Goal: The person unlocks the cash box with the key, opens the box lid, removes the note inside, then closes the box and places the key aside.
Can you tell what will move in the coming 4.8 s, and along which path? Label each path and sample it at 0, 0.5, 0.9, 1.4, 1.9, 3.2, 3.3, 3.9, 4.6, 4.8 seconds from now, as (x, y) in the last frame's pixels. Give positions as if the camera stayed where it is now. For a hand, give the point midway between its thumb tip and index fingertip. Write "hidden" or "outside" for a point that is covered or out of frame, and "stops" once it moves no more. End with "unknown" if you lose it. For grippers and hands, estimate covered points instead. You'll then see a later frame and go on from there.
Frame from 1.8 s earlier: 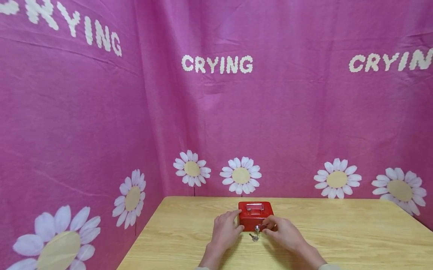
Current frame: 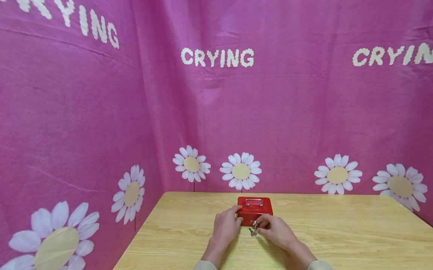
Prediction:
right hand: (257, 224) (256, 224) (256, 224) (256, 224) (258, 224) (259, 223) (259, 222) (266, 214) (274, 212) (274, 213)

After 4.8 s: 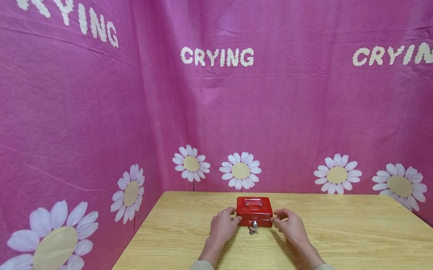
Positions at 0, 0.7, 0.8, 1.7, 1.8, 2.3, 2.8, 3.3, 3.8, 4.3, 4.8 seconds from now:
left hand: (241, 209) (241, 211) (242, 211) (241, 209) (241, 209) (242, 205) (242, 200) (242, 195) (243, 192) (242, 195) (241, 201)
right hand: (273, 213) (272, 215) (272, 215) (271, 212) (271, 211) (270, 207) (270, 201) (270, 194) (270, 192) (270, 191) (270, 197)

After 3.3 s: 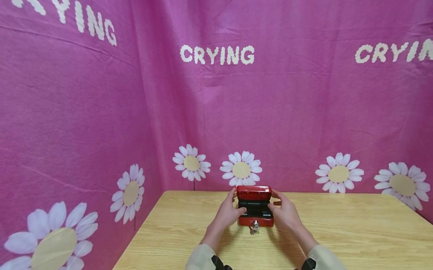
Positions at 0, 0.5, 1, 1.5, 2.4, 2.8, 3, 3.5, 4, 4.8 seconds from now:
left hand: (242, 195) (244, 192) (243, 194) (242, 201) (243, 210) stops
right hand: (271, 194) (271, 192) (271, 190) (271, 196) (270, 204) stops

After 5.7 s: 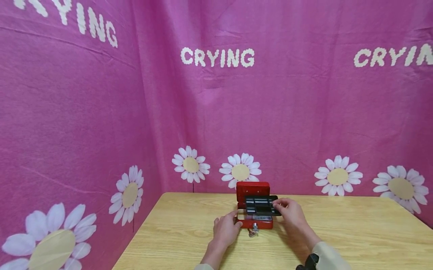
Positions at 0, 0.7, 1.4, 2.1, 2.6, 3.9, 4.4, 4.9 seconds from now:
black plastic coin tray: (262, 205) (279, 205) (290, 206) (291, 207) (289, 209) stops
right hand: (274, 202) (290, 201) (300, 202) (302, 202) (300, 204) (299, 205) (292, 201) (279, 203)

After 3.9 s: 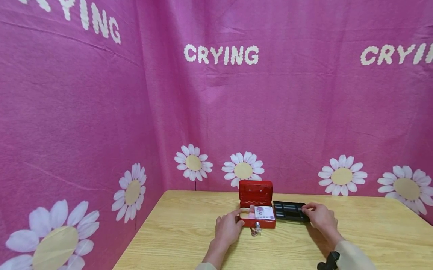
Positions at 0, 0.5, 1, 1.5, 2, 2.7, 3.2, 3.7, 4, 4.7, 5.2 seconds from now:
folded purple 5 banknote: (264, 213) (264, 213) (264, 213) (264, 213) (264, 213) (264, 213) (262, 211) (261, 210) (260, 211) (260, 210) (267, 204)
right hand: (302, 204) (295, 201) (282, 203) (272, 206) (270, 204) (269, 206) (269, 205) (269, 205) (268, 204) (267, 201) (274, 193)

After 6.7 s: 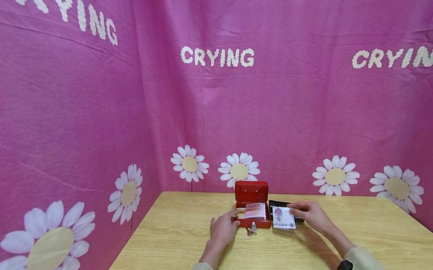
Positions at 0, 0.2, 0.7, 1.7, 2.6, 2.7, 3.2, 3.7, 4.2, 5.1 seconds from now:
folded purple 5 banknote: (284, 218) (284, 222) (282, 226) (281, 230) stops
folded pink banknote: (255, 211) (255, 211) (255, 211) (255, 211) (255, 211) (255, 211) (251, 211) (251, 209) (250, 205) (257, 198)
right hand: (287, 204) (286, 208) (285, 213) (282, 207) (265, 208) (264, 208) (263, 208) (264, 207) (264, 202) (271, 196)

